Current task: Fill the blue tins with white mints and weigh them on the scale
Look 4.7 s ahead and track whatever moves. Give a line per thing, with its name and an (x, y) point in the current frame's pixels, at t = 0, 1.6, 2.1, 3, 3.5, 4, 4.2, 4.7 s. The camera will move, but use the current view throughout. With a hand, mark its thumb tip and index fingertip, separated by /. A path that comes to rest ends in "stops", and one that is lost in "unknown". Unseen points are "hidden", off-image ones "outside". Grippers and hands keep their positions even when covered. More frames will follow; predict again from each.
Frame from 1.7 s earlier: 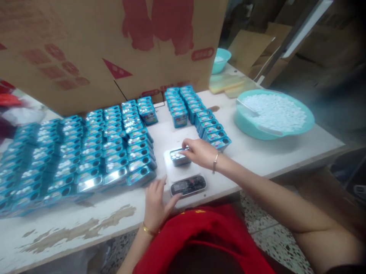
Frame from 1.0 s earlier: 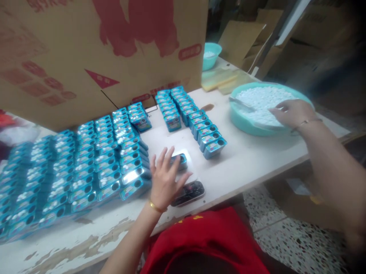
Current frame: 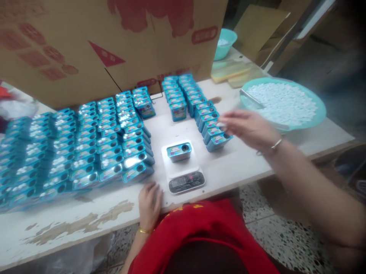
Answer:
blue mint tin: (146, 109) (145, 103) (180, 146) (178, 156) (178, 156) (181, 153) stops
handful of white mints: (221, 125) (213, 172) (212, 168) (208, 161) (195, 153) (192, 172) (182, 174) (183, 175)
left hand: (160, 193)/(159, 186) (148, 104)/(147, 103) (180, 147)/(176, 148) (155, 196)/(155, 196) (167, 183)/(154, 167) (175, 165)/(176, 151) (175, 160)/(178, 156) (175, 170)/(180, 163)
right hand: (222, 120)/(223, 119) (212, 165)/(210, 171) unknown

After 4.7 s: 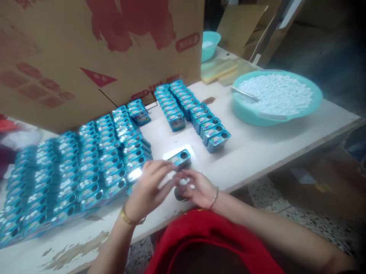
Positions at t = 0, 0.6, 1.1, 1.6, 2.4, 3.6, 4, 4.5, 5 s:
blue mint tin: (180, 160) (180, 160) (186, 159) (183, 161) (181, 162) (172, 148) stops
handful of white mints: (185, 182) (228, 174) (207, 176) (200, 173) (199, 171) hidden hidden (232, 172) (223, 174)
left hand: (175, 180)/(179, 172) (152, 170)/(152, 168) (182, 170)/(187, 159) (179, 171)/(184, 163) (178, 174)/(182, 165) (171, 180)/(166, 172) (172, 179)/(171, 175) (172, 183)/(165, 173) (163, 156)/(156, 142)
right hand: (182, 171)/(178, 176) (225, 169)/(220, 165) (199, 161)/(197, 165) (196, 165)/(195, 167) (196, 164)/(192, 166) (222, 182)/(217, 183) (209, 177)/(209, 180) (228, 167)/(225, 167) (219, 168)/(215, 167)

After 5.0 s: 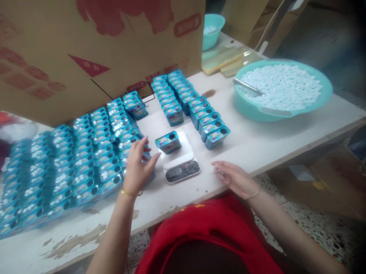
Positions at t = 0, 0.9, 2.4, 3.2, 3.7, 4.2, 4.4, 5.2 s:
blue mint tin: (168, 143) (168, 143) (168, 143) (168, 143) (170, 141) (175, 120) stops
handful of white mints: (220, 172) hidden (217, 176) (209, 189) (212, 184) (213, 178) (212, 172) (209, 167)
left hand: (158, 153)/(150, 138) (159, 149)/(151, 134) (195, 188)/(198, 179) (195, 185)/(196, 184) (173, 146)/(168, 133) (176, 123)/(173, 117) (174, 122)/(169, 111) (138, 107)/(134, 103)
right hand: (216, 166)/(213, 165) (168, 137)/(165, 135) (207, 174)/(204, 172) (202, 176)/(198, 185) (205, 171)/(201, 179) (207, 164)/(201, 172) (206, 159)/(201, 167) (202, 154)/(199, 164)

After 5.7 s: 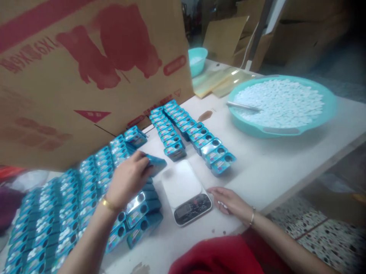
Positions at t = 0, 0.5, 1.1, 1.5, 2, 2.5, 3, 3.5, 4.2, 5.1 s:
blue mint tin: (153, 164) (178, 185) (182, 186) (187, 180) (188, 174) (185, 183) (176, 191) (176, 191) (176, 191) (180, 230)
handful of white mints: (223, 205) hidden hidden hidden (203, 181) hidden hidden hidden hidden hidden
left hand: (154, 167)/(148, 171) (178, 203)/(175, 186) (180, 206)/(184, 194) (189, 195)/(186, 179) (193, 182)/(189, 173) (176, 178)/(177, 179) (173, 174)/(168, 167) (176, 206)/(157, 194) (182, 224)/(163, 208) (183, 231)/(171, 208)
right hand: (212, 191)/(207, 193) (207, 188)/(204, 187) (202, 188)/(202, 193) (199, 186)/(197, 188) (202, 185)/(199, 178) (200, 189)/(197, 183) (204, 180)/(203, 181) (204, 183)/(204, 184) (211, 198)/(213, 200) (191, 212)/(193, 212)

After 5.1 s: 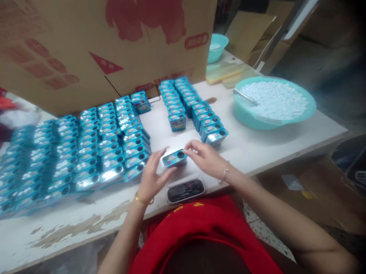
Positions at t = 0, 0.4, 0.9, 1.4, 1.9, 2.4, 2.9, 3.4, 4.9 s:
blue mint tin: (174, 159) (172, 162) (172, 162) (172, 162) (172, 162) (172, 162) (178, 136) (179, 127) (179, 127)
left hand: (174, 168)/(168, 150) (160, 185)/(156, 173) (167, 198)/(160, 184) (175, 202)/(166, 182) (176, 202)/(166, 182) (173, 197)/(164, 182) (183, 138)/(179, 130) (168, 108)/(164, 101) (162, 172)/(159, 168)
right hand: (185, 151)/(186, 154) (176, 156)/(179, 153) (195, 152)/(199, 156) (181, 153)/(185, 157) (201, 164)/(204, 172) (198, 168)/(204, 177) (206, 162)/(203, 166) (204, 162)/(203, 168) (215, 177)/(213, 180)

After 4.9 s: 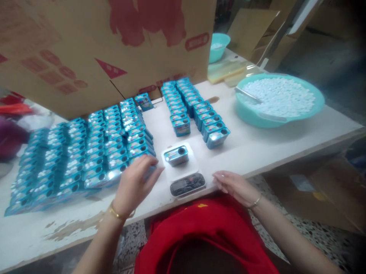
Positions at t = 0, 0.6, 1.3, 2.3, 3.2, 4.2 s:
blue mint tin: (176, 156) (176, 156) (176, 156) (176, 156) (181, 149) (184, 132)
left hand: (163, 169)/(160, 166) (158, 193)/(158, 194) (158, 193)/(158, 194) (158, 193)/(158, 192) (183, 152)/(181, 143) (147, 100)/(146, 98)
right hand: (216, 175)/(215, 178) (183, 149)/(184, 151) (181, 137)/(183, 141) (177, 149)/(179, 151) (204, 146)/(205, 151) (209, 162)/(207, 166)

